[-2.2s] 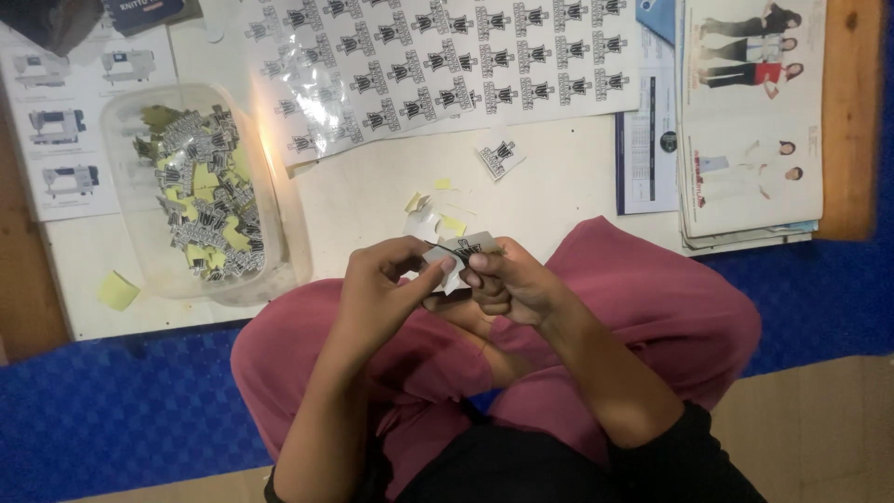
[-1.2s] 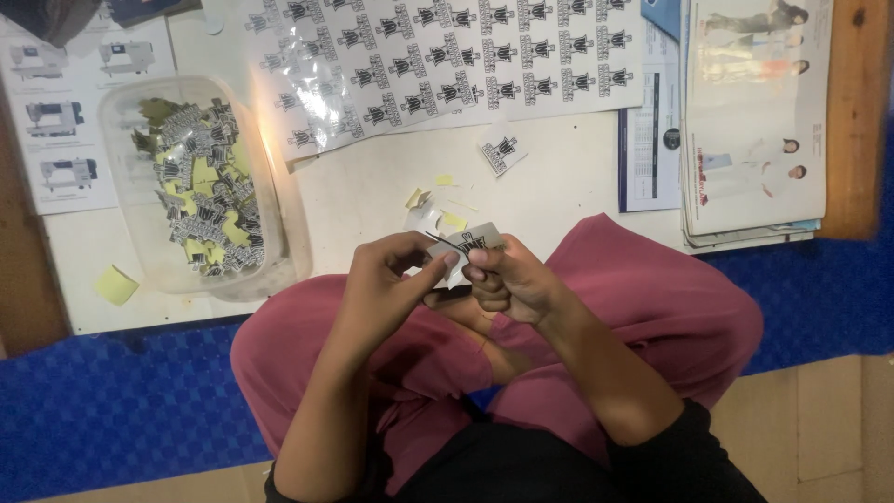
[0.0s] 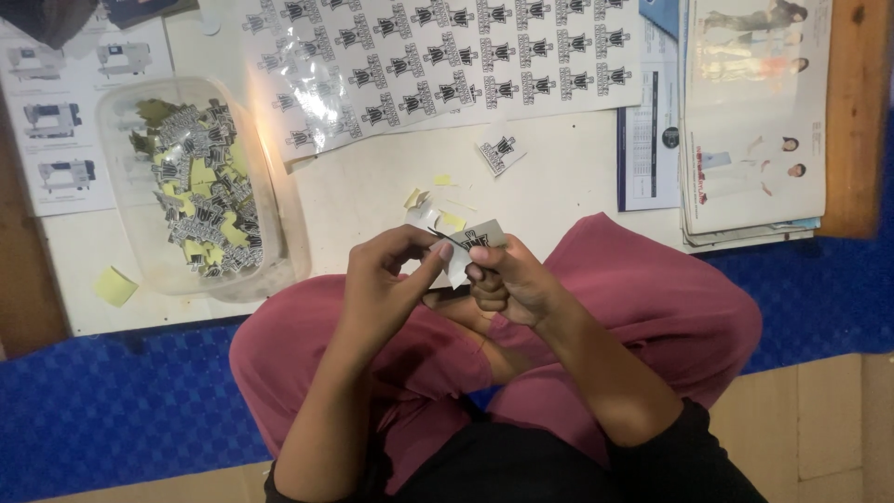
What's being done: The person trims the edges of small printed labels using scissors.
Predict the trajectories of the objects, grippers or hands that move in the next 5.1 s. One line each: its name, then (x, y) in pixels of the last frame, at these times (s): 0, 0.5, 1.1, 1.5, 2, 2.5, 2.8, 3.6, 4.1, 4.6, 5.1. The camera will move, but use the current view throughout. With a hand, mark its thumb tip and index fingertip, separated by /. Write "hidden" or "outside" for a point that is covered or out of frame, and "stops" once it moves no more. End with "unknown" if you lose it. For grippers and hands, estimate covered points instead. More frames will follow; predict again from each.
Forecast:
black thread snips: (461, 246) (458, 245) (532, 197) (521, 205) (516, 217) (514, 187) (514, 195) (512, 211) (508, 214) (515, 201) (518, 195)
small printed logo label: (474, 243) (471, 243) (441, 210) (487, 224) (481, 228) (485, 199) (482, 207) (477, 219) (478, 213) (479, 208) (478, 201)
left hand: (449, 251)/(444, 253) (445, 252)/(443, 252) (408, 228)/(411, 230) (457, 240)/(458, 239) (471, 250)/(464, 244) (472, 230)/(462, 210) (463, 228)/(454, 217) (460, 236)/(449, 211) (467, 234)/(455, 215) (454, 225)/(452, 221) (461, 233)/(455, 216)
right hand: (470, 249)/(478, 275) (466, 250)/(480, 276) (522, 214)/(499, 238) (484, 228)/(492, 224) (474, 224)/(489, 234) (476, 196)/(494, 216) (476, 201)/(488, 215) (479, 237)/(493, 243) (482, 221)/(489, 237) (487, 214)/(497, 230) (493, 204)/(498, 225)

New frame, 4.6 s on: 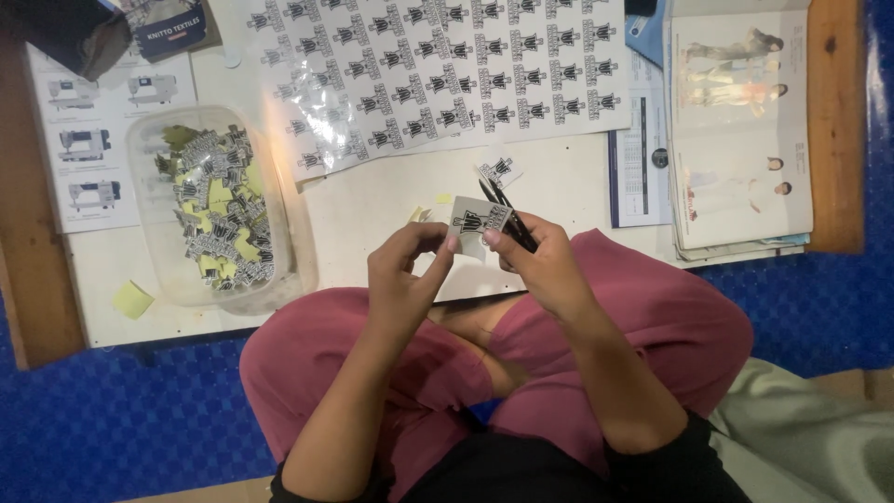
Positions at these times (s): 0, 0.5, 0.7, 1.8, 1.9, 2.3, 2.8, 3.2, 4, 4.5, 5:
black thread snips: (510, 217) (513, 211) (527, 205) (463, 243) (463, 244) (466, 242) (515, 229) (513, 216) (474, 249) (472, 253) (469, 245)
small printed logo label: (476, 224) (476, 217) (472, 218) (455, 201) (455, 202) (460, 205) (454, 218) (472, 226) stops
left hand: (454, 239)/(452, 235) (460, 246)/(454, 231) (453, 241)/(447, 232) (440, 236)/(438, 241) (439, 236)/(437, 243) (444, 235)/(440, 240) (432, 237)/(428, 234) (462, 242)/(454, 229) (444, 235)/(438, 236) (452, 238)/(444, 239) (446, 243)/(440, 244)
right hand: (484, 229)/(494, 243) (490, 219)/(495, 240) (513, 208)/(503, 229) (478, 245)/(462, 275) (480, 243)/(466, 274) (485, 238)/(475, 278) (505, 237)/(502, 259) (480, 229)/(496, 241) (488, 243)/(491, 288) (473, 232)/(479, 265) (474, 233)/(463, 264)

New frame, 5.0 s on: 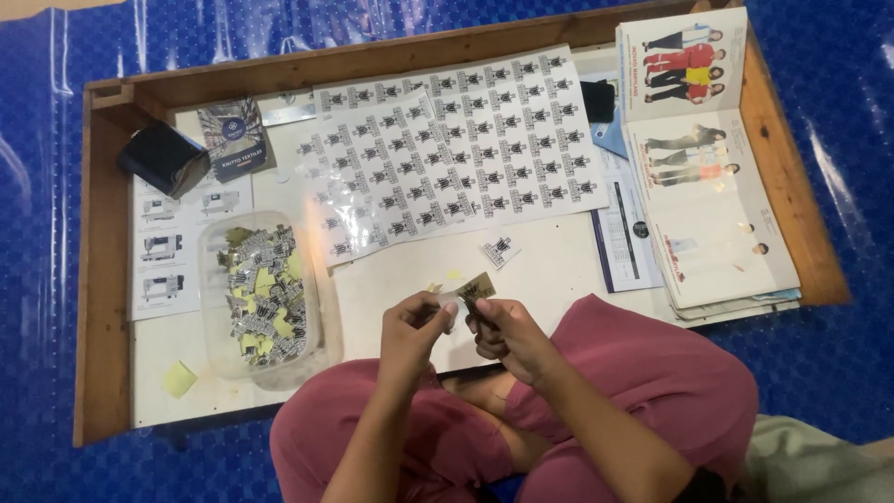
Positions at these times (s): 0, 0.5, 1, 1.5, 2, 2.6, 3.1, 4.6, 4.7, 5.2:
black thread snips: (475, 310) (471, 307) (469, 301) (472, 303) (470, 301) (469, 299) (473, 298) (540, 259) (541, 259) (516, 263)
left hand: (454, 308)/(449, 310) (462, 313)/(455, 312) (470, 315)/(462, 316) (473, 315)/(466, 317) (474, 313)/(465, 316) (475, 315)/(466, 319) (481, 313)/(472, 319) (484, 315)/(479, 298) (490, 314)/(478, 296) (466, 286)/(477, 277)
right hand: (478, 300)/(471, 328) (474, 297)/(486, 323) (474, 295)/(486, 319) (473, 294)/(485, 322) (470, 287)/(482, 318) (471, 291)/(474, 320) (474, 286)/(475, 316) (551, 246)/(531, 273) (552, 247)/(532, 273) (495, 274)/(498, 270)

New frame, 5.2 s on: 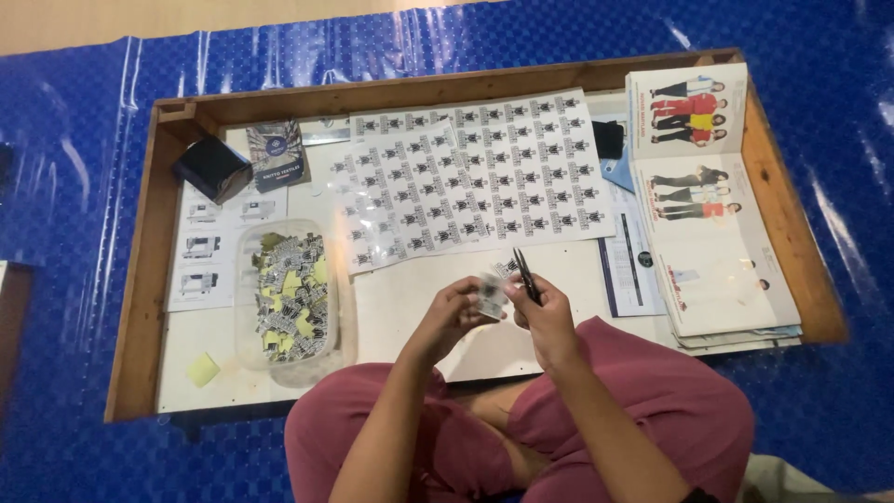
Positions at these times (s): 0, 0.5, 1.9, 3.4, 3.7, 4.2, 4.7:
black thread snips: (527, 278) (517, 293) (512, 298) (487, 318) stops
small printed logo label: (490, 296) (484, 308) (462, 301) (455, 317) stops
left hand: (479, 297)/(490, 290) (480, 304)/(479, 300) (470, 307)/(469, 320) (479, 318)/(473, 337) stops
right hand: (507, 287)/(509, 283) (499, 299)/(501, 299) (527, 297)/(501, 320) (500, 323)/(502, 350) stops

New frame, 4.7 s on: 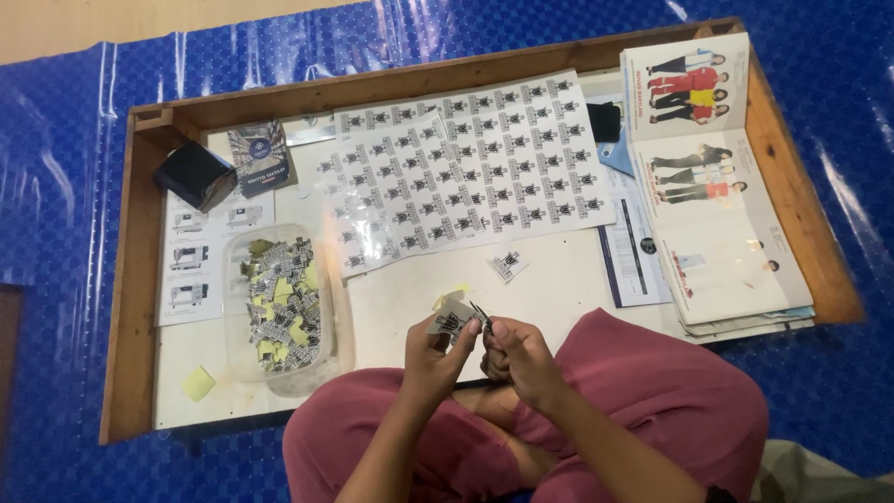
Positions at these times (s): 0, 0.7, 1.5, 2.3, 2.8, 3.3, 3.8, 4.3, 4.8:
left hand: (472, 325)/(470, 338) (477, 325)/(469, 339) (476, 331)/(456, 351) (475, 332)/(454, 353) (481, 328)/(461, 349) (483, 322)/(477, 343) (480, 326)/(472, 345) (482, 329)/(464, 350) (478, 327)/(462, 342)

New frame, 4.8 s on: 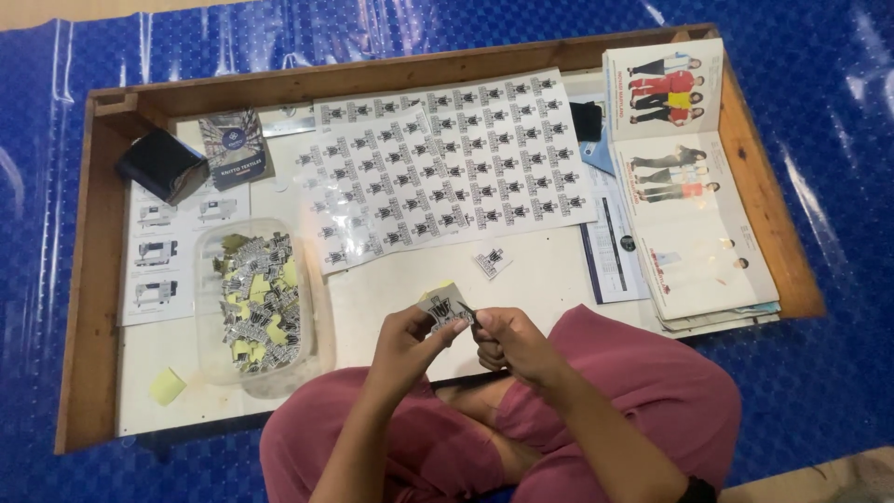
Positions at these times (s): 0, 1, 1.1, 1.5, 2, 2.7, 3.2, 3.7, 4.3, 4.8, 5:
left hand: (466, 324)/(449, 338) (458, 308)/(458, 320) (461, 309)/(461, 318) (466, 314)/(461, 328) (467, 317)/(460, 335) (468, 320)/(457, 330) (467, 321)/(457, 332) (467, 320)/(457, 330) (469, 314)/(458, 312) (476, 320)/(469, 325) (475, 319)/(469, 327)

